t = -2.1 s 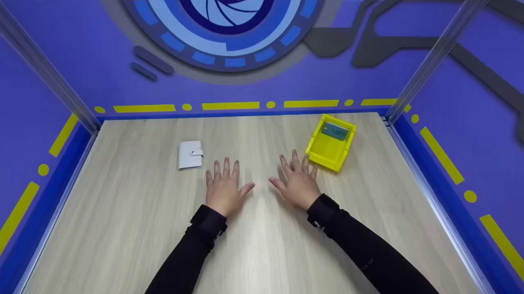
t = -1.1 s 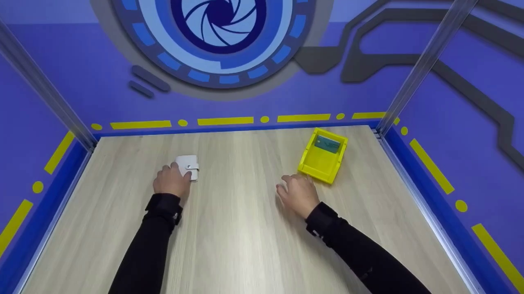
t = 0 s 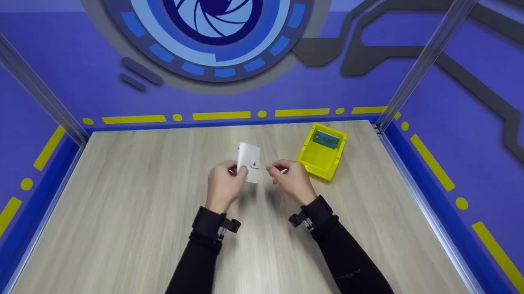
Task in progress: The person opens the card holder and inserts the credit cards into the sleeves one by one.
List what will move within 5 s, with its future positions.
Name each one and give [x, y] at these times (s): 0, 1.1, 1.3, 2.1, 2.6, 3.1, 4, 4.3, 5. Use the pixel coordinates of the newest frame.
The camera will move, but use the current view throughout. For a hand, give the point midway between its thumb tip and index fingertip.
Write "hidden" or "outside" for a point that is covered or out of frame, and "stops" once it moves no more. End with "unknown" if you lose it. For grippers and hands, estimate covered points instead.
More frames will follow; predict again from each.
white card holder: [249, 163] [262, 164] [262, 162] [263, 162] [263, 165] [264, 165] [268, 168] [266, 170] [266, 174]
left hand: [246, 171] [265, 180] [266, 178] [259, 169] [257, 169] [257, 175] [268, 175] [270, 176] [269, 179]

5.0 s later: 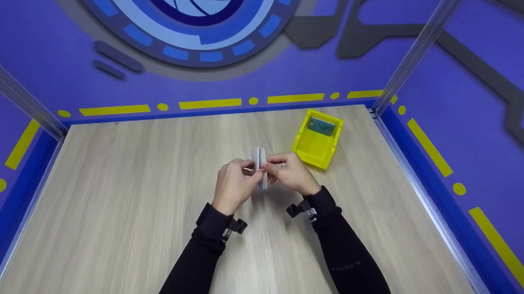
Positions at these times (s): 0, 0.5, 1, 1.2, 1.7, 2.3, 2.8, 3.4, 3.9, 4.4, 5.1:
white card holder: [260, 167] [259, 166] [257, 164] [254, 162] [254, 163] [249, 185] [251, 185] stops
left hand: [262, 171] [260, 170] [249, 164] [244, 162] [236, 164] [230, 186] [232, 178] [235, 187] stops
right hand: [264, 171] [263, 169] [269, 167] [272, 163] [275, 162] [273, 182] [272, 176] [270, 176] [270, 175] [263, 171] [260, 170]

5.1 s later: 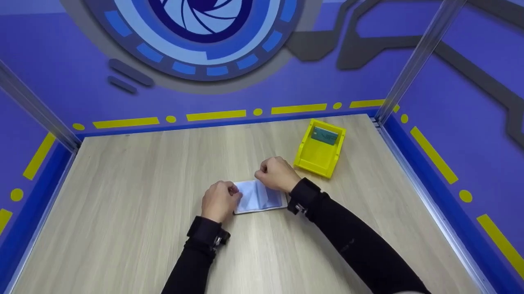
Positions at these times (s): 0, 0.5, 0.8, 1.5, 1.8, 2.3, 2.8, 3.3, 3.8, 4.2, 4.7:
teal credit card: [325, 136] [325, 136] [325, 136] [325, 136] [325, 136] [325, 136] [325, 136] [322, 136] [322, 133] [323, 132] [326, 110]
right hand: [265, 179] [249, 183] [248, 189] [258, 189] [285, 161] [327, 138] [336, 135] [337, 130] [338, 130] [341, 131] [337, 126]

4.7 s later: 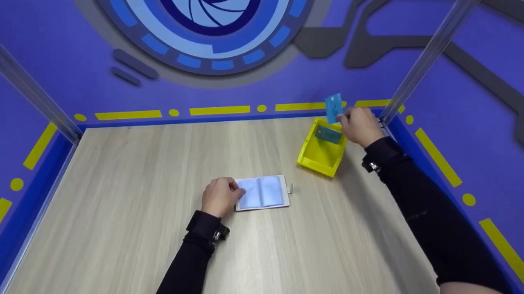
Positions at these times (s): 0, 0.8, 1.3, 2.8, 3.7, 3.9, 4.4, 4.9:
teal credit card: [334, 108] [274, 178] [269, 187] [256, 190] [252, 190] [251, 191] stops
right hand: [343, 125] [289, 187] [284, 197] [271, 202] [270, 200] [269, 202] [264, 205] [267, 189]

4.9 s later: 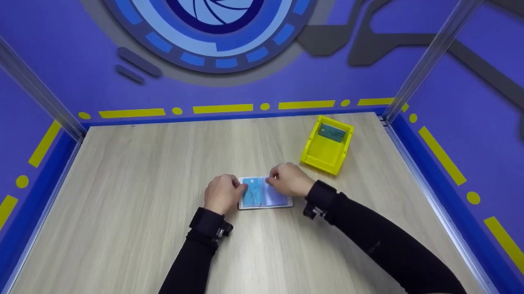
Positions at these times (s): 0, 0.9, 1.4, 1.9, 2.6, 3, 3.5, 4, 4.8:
right hand: [270, 187] [281, 183] [277, 179] [271, 176] [256, 181] [256, 181] [270, 172] [327, 135] [349, 129]

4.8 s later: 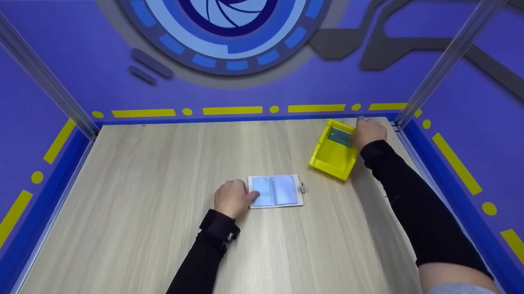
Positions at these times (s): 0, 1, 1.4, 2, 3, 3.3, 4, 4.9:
teal credit card: [341, 137] [340, 126] [309, 135] [282, 184] [273, 189] [272, 189] [271, 187] [262, 191]
right hand: [359, 134] [353, 135] [324, 150] [299, 192] [291, 200] [289, 198] [287, 197] [275, 205]

